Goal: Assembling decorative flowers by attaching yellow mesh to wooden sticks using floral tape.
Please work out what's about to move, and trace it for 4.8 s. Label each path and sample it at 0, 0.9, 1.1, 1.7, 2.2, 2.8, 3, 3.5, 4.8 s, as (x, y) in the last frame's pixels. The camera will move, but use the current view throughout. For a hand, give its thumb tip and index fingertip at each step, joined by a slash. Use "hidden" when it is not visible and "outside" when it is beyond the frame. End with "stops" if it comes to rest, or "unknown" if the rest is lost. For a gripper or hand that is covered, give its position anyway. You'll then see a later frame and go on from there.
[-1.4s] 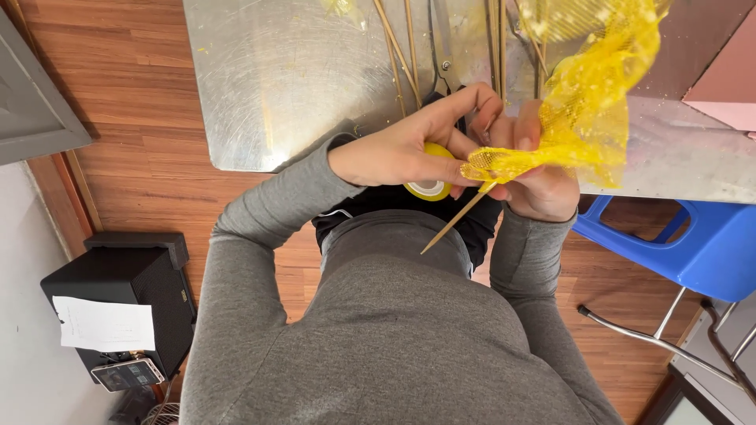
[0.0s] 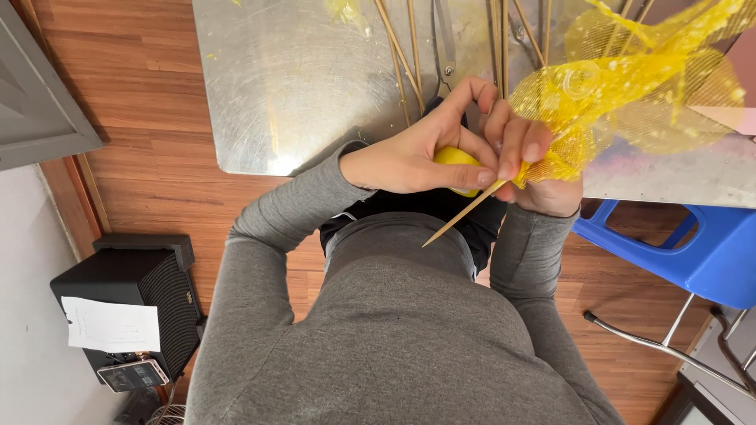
wooden stick with yellow mesh petals: (591, 100) (563, 97) (528, 96) (523, 89) (496, 69) (499, 75) (506, 72) stops
yellow floral tape roll: (458, 169) (447, 156) (436, 149) (434, 157) (419, 138) (421, 141) (425, 137) stops
left hand: (489, 179)/(492, 123) (478, 145)/(453, 116) (483, 141)/(435, 113) (477, 158)/(435, 123) (466, 134)/(429, 90) (467, 132)/(423, 92) (472, 127)/(421, 92) (476, 136)/(425, 96) (478, 136)/(433, 93)
right hand: (529, 157)/(530, 156) (497, 128)/(513, 125) (538, 126)/(547, 108) (579, 89)/(586, 80) (472, 167)/(452, 168) (458, 159)/(450, 164) (458, 153)/(454, 155) (489, 152)/(484, 128) (440, 179)/(440, 184)

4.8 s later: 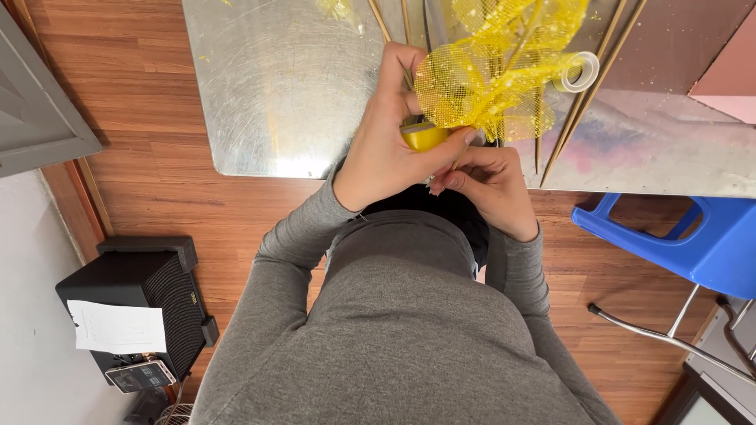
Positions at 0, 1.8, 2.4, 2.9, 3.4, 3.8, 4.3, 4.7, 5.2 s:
wooden stick with yellow mesh petals: (508, 65) (574, 97) (583, 97) (583, 84) (549, 81) (545, 80) (452, 74) (457, 65) (446, 45)
yellow floral tape roll: (424, 136) (433, 158) (439, 158) (446, 174) (434, 153) (442, 168) (416, 134) (423, 133) (419, 144)
left hand: (474, 131)/(427, 88) (476, 184)/(446, 131) (482, 164)/(466, 124) (485, 181)/(505, 199) (480, 166)/(478, 168) (487, 187)/(504, 201) (465, 135)/(456, 125) (468, 142)/(463, 131) (461, 148)/(458, 132)
right hand: (438, 175)/(438, 181) (551, 117)/(519, 98) (499, 158)/(496, 156) (512, 168)/(520, 156) (495, 155)/(488, 133) (509, 168)/(504, 156) (457, 156)/(460, 135) (464, 167)/(461, 189) (461, 167)/(451, 175)

